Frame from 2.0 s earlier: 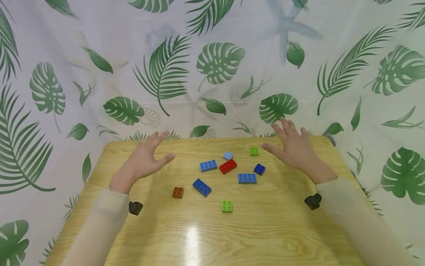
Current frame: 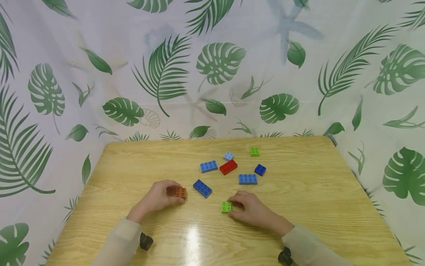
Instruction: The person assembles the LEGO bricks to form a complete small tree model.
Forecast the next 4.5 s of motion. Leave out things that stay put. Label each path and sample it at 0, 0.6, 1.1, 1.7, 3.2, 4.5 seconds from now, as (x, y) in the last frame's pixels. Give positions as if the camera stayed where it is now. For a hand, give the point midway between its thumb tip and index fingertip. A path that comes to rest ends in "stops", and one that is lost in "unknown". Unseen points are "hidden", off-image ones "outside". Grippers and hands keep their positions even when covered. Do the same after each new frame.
orange square brick: (181, 192) (205, 190) (218, 198) (222, 202) stops
left hand: (192, 189) (215, 189) (226, 194) (230, 198) stops
right hand: (233, 202) (231, 201) (231, 202) (231, 201) (231, 200) (265, 166)

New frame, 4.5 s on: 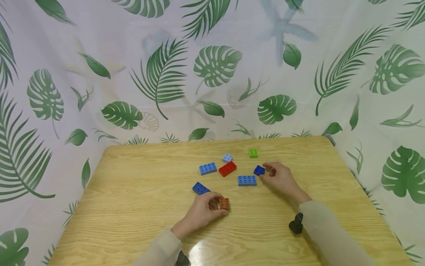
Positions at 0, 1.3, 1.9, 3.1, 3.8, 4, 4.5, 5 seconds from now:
dark blue square brick: (259, 171) (252, 171) (235, 187) (225, 200) stops
left hand: (232, 199) (232, 199) (232, 199) (232, 199) (231, 200) (231, 200) (231, 199) (217, 189)
right hand: (264, 167) (257, 170) (241, 183) (231, 197) stops

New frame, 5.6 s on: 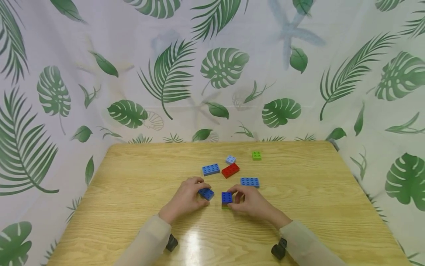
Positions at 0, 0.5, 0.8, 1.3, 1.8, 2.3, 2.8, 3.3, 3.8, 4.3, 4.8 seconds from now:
dark blue long brick: (207, 194) (205, 193) (205, 192) (207, 189) (214, 192) stops
left hand: (217, 189) (217, 188) (217, 188) (220, 185) (227, 188) (230, 192) stops
right hand: (233, 194) (233, 194) (233, 194) (233, 194) (234, 194) (234, 194) (234, 195) (233, 195) (233, 194) (247, 177) (251, 176)

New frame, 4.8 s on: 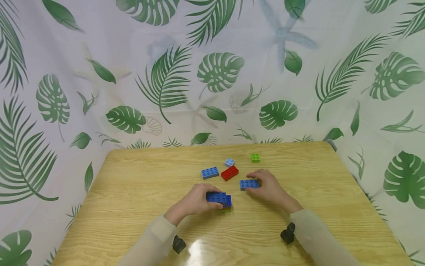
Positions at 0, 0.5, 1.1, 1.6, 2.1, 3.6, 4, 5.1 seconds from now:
light blue long brick: (250, 185) (249, 184) (245, 184) (240, 191) (237, 196) stops
left hand: (229, 194) (229, 195) (229, 195) (229, 194) (229, 195) (226, 183) (216, 169) (216, 172)
right hand: (250, 179) (250, 180) (246, 181) (241, 188) (239, 192) stops

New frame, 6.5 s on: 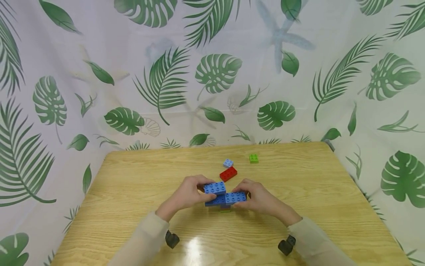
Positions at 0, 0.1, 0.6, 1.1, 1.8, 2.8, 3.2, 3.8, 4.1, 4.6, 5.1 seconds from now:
light blue long brick: (214, 188) (215, 190) (218, 194) stops
left hand: (222, 185) (222, 187) (226, 192) stops
right hand: (237, 194) (237, 194) (238, 194) (237, 194) (237, 194) (237, 194) (238, 189) (252, 159) (254, 156) stops

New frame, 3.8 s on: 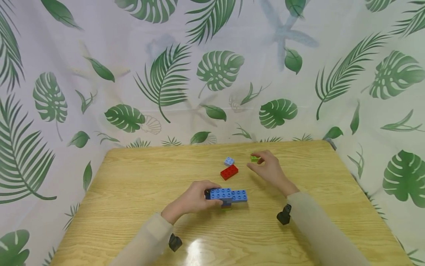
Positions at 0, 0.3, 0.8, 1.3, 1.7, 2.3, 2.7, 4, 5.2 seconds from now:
lime green square brick: (254, 158) (255, 156) (255, 156) (255, 156) (255, 157) (249, 160) (244, 170) (237, 192) (237, 193)
right hand: (253, 157) (255, 154) (257, 154) (257, 154) (257, 156) (251, 160) (246, 169) (239, 190) (239, 191)

